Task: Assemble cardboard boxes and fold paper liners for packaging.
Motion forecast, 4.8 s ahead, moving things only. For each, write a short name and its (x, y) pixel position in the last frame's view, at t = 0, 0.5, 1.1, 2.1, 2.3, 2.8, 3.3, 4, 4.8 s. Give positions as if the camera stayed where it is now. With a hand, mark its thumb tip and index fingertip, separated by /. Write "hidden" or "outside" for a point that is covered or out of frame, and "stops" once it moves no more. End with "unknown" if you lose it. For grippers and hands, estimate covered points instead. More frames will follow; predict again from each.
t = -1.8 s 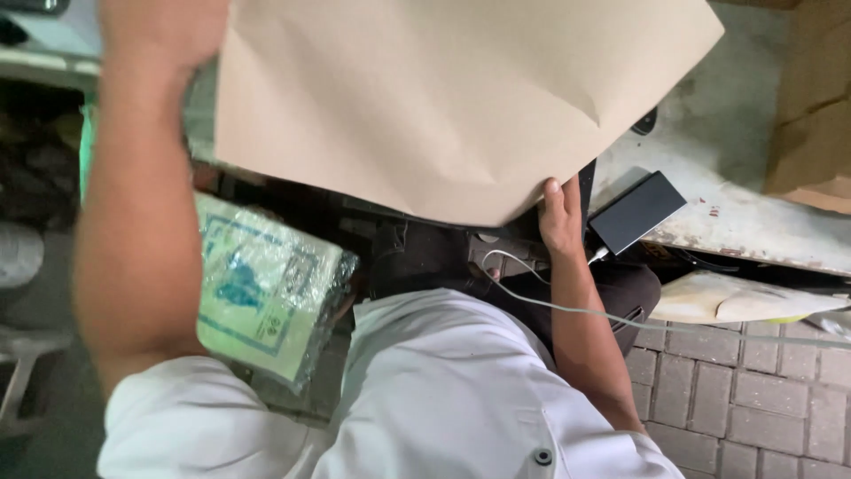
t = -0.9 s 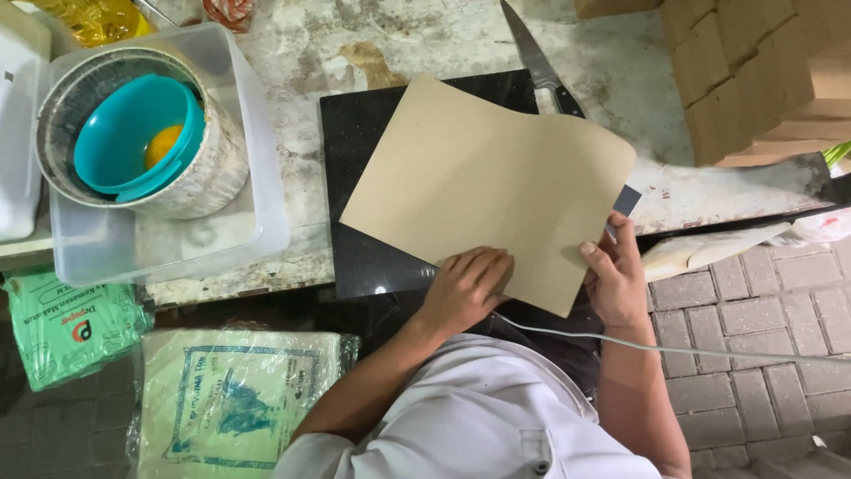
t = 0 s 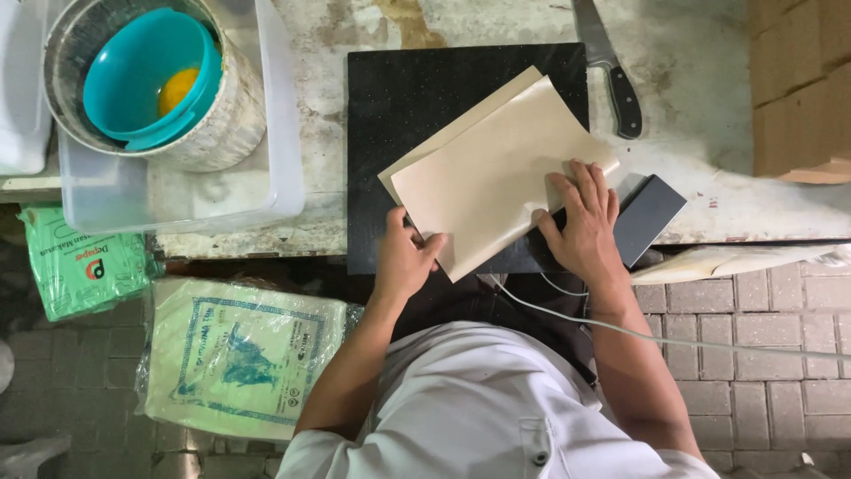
left hand: (442, 236)/(408, 212) (456, 201)/(422, 158) (446, 213)/(419, 177) (424, 242)/(400, 209) (426, 246)/(401, 211) (426, 251)/(405, 215) (431, 257)/(407, 211) (432, 254)/(417, 211) (517, 201)/(509, 151)
right hand: (538, 214)/(552, 179) (533, 204)/(548, 167) (518, 214)/(539, 172) (513, 213)/(529, 175) (513, 213)/(530, 174) (510, 214)/(525, 176) (511, 224)/(526, 173) (512, 225)/(528, 168) (512, 212)/(526, 164)

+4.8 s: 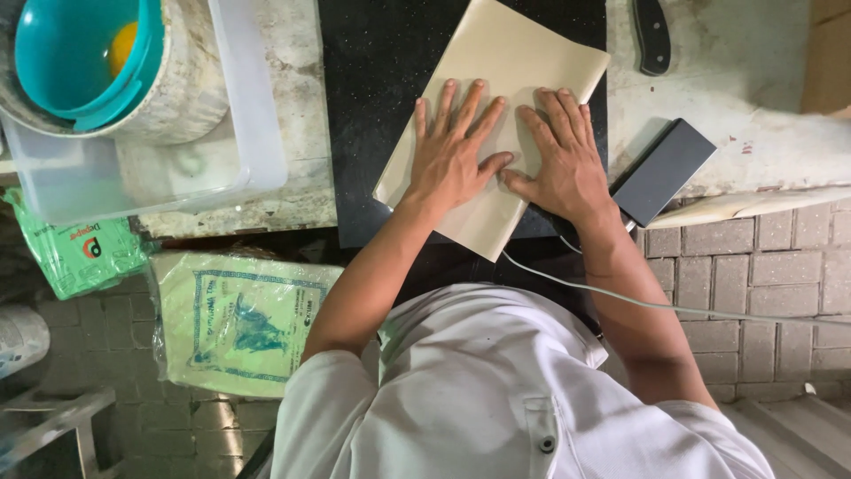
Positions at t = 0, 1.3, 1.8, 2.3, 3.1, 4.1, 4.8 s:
brown paper sheet: (489, 126) (457, 115) (459, 108) (463, 95) (462, 90) (454, 85) (462, 89)
left hand: (512, 155)/(502, 94) (494, 125)/(473, 68) (544, 55)/(561, 19) (537, 32)/outside (531, 15)/outside (530, 210)/(525, 184) (520, 212)/(521, 195)
right hand: (507, 168)/(521, 111) (543, 143)/(560, 95) (523, 145)/(525, 112) (526, 196)/(521, 167) (522, 178)/(525, 142) (536, 198)/(522, 174) (552, 97)/(535, 78)

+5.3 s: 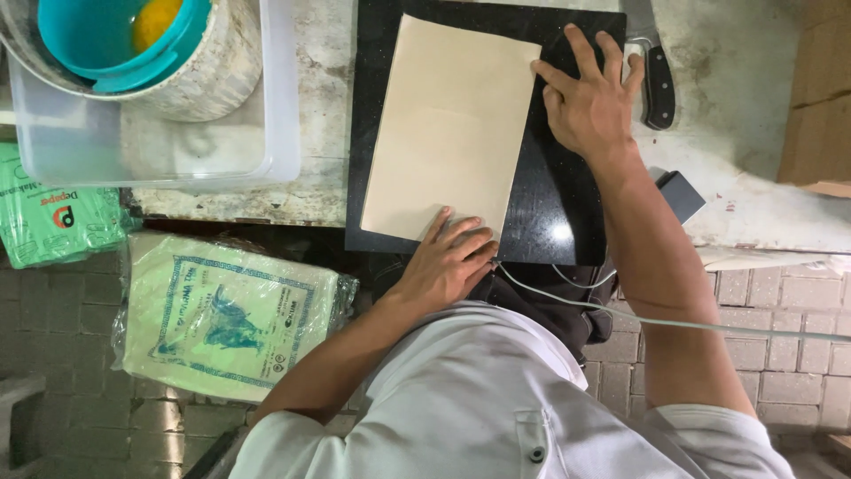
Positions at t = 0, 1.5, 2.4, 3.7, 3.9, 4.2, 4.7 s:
brown paper sheet: (449, 133) (446, 98) (469, 114) (476, 130) (485, 149) (493, 144) (497, 137)
black-handled kitchen knife: (652, 51) (663, 182) (594, 304) (593, 304) (584, 301) (580, 282) (570, 255)
left hand: (492, 266)/(495, 248) (455, 211)/(450, 181) (495, 245)/(483, 202) (492, 246)/(488, 217) (503, 260)/(499, 233) (545, 226)/(542, 167) (558, 213)/(560, 150)
right hand: (554, 85)/(537, 67) (642, 245)/(638, 222) (609, 383)/(606, 361) (604, 377)/(599, 352) (586, 370)/(586, 346) (572, 344)/(570, 321) (535, 283)/(524, 277)

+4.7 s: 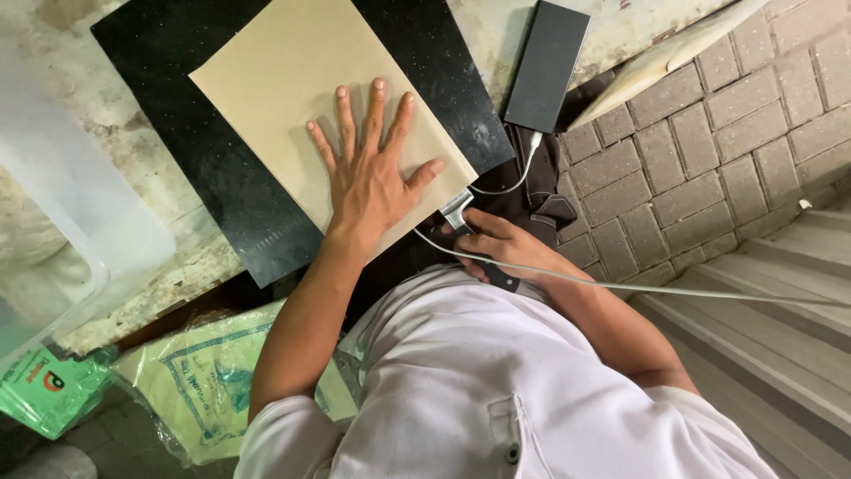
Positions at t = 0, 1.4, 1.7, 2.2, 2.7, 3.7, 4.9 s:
brown paper sheet: (332, 122) (332, 108) (335, 109) (341, 119) (354, 140) (357, 153) (371, 178)
black-handled kitchen knife: (456, 210) (476, 195) (482, 203) (478, 197) (498, 212) (478, 188) (467, 176)
left hand: (441, 159)/(407, 91) (441, 158)/(407, 91) (444, 162)/(412, 94) (444, 167)/(415, 96) (449, 178)/(418, 104) (433, 157)/(404, 86) (419, 135)/(397, 72)
right hand: (460, 238)/(449, 237) (480, 235)/(473, 235) (486, 242)/(480, 242) (480, 232)/(472, 230) (509, 260)/(499, 262) (478, 240)/(473, 242) (472, 226)/(460, 225)

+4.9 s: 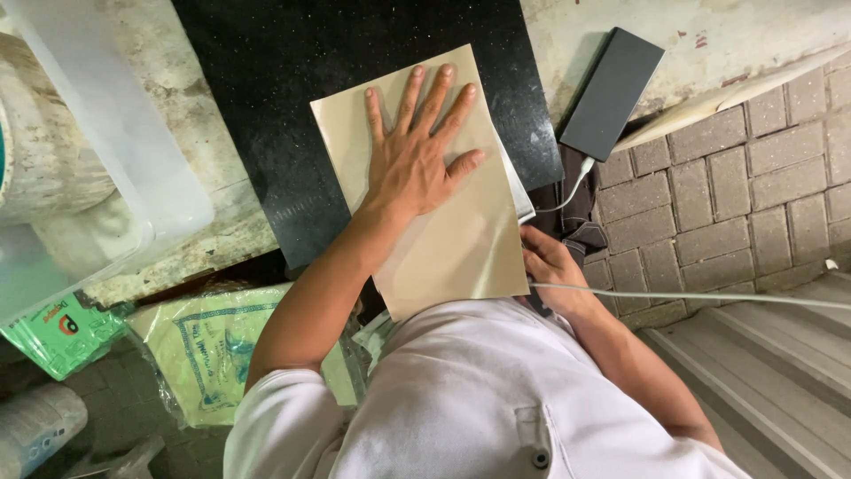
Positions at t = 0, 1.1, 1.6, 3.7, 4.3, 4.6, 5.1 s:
brown paper sheet: (425, 186) (424, 189) (425, 192) outside (429, 92) (452, 93) (455, 106)
black-handled kitchen knife: (519, 197) (512, 169) (513, 168) outside (639, 48) stops
left hand: (482, 152)/(470, 86) (483, 158)/(475, 88) (484, 159)/(473, 87) outside (480, 191)/(482, 186) (461, 231)/(451, 177) (411, 179)/(400, 173)
right hand: (516, 248)/(502, 244) (515, 231)/(512, 215) (512, 226)/(508, 230) outside (518, 184)/(503, 135) (529, 160)/(521, 153) (537, 146)/(558, 105)

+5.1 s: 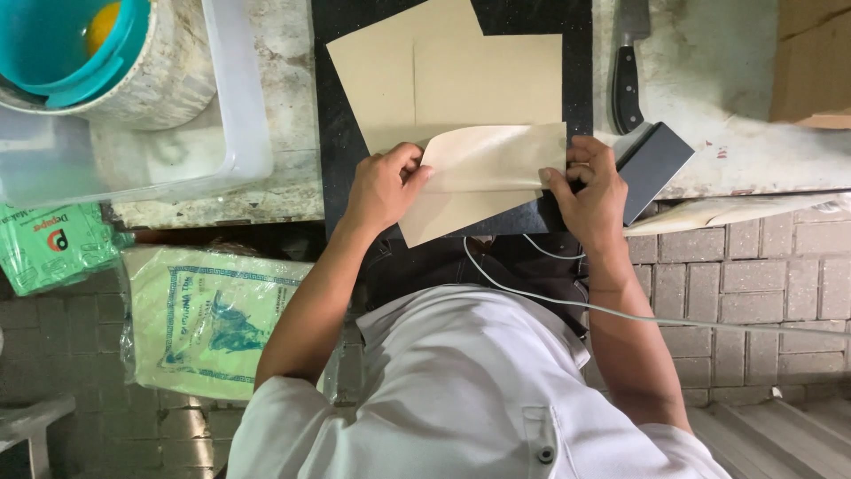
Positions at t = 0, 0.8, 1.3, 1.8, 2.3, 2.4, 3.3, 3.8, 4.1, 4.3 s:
brown paper sheet: (489, 117) (481, 137) (492, 134) (489, 133) (490, 135) (489, 135) (489, 127) (472, 148) stops
brown paper half sheet: (383, 90) (383, 129) (390, 116) (380, 126) (383, 122) (382, 122) (377, 133) (379, 194) stops
left hand: (430, 171)/(422, 164) (467, 197)/(445, 150) (462, 186)/(463, 157) (460, 187)/(464, 164) (460, 186)/(461, 164) (460, 186)/(461, 169) (460, 191)/(457, 169) (485, 214)/(469, 185) stops
right hand: (549, 173)/(577, 141) (560, 143)/(567, 128) (566, 139)/(576, 130) (565, 143)/(574, 133) (571, 147)/(573, 134) (571, 147)/(571, 135) (483, 204)/(507, 160) (508, 214)/(509, 158) (510, 215)/(503, 163) (508, 216)/(503, 163)

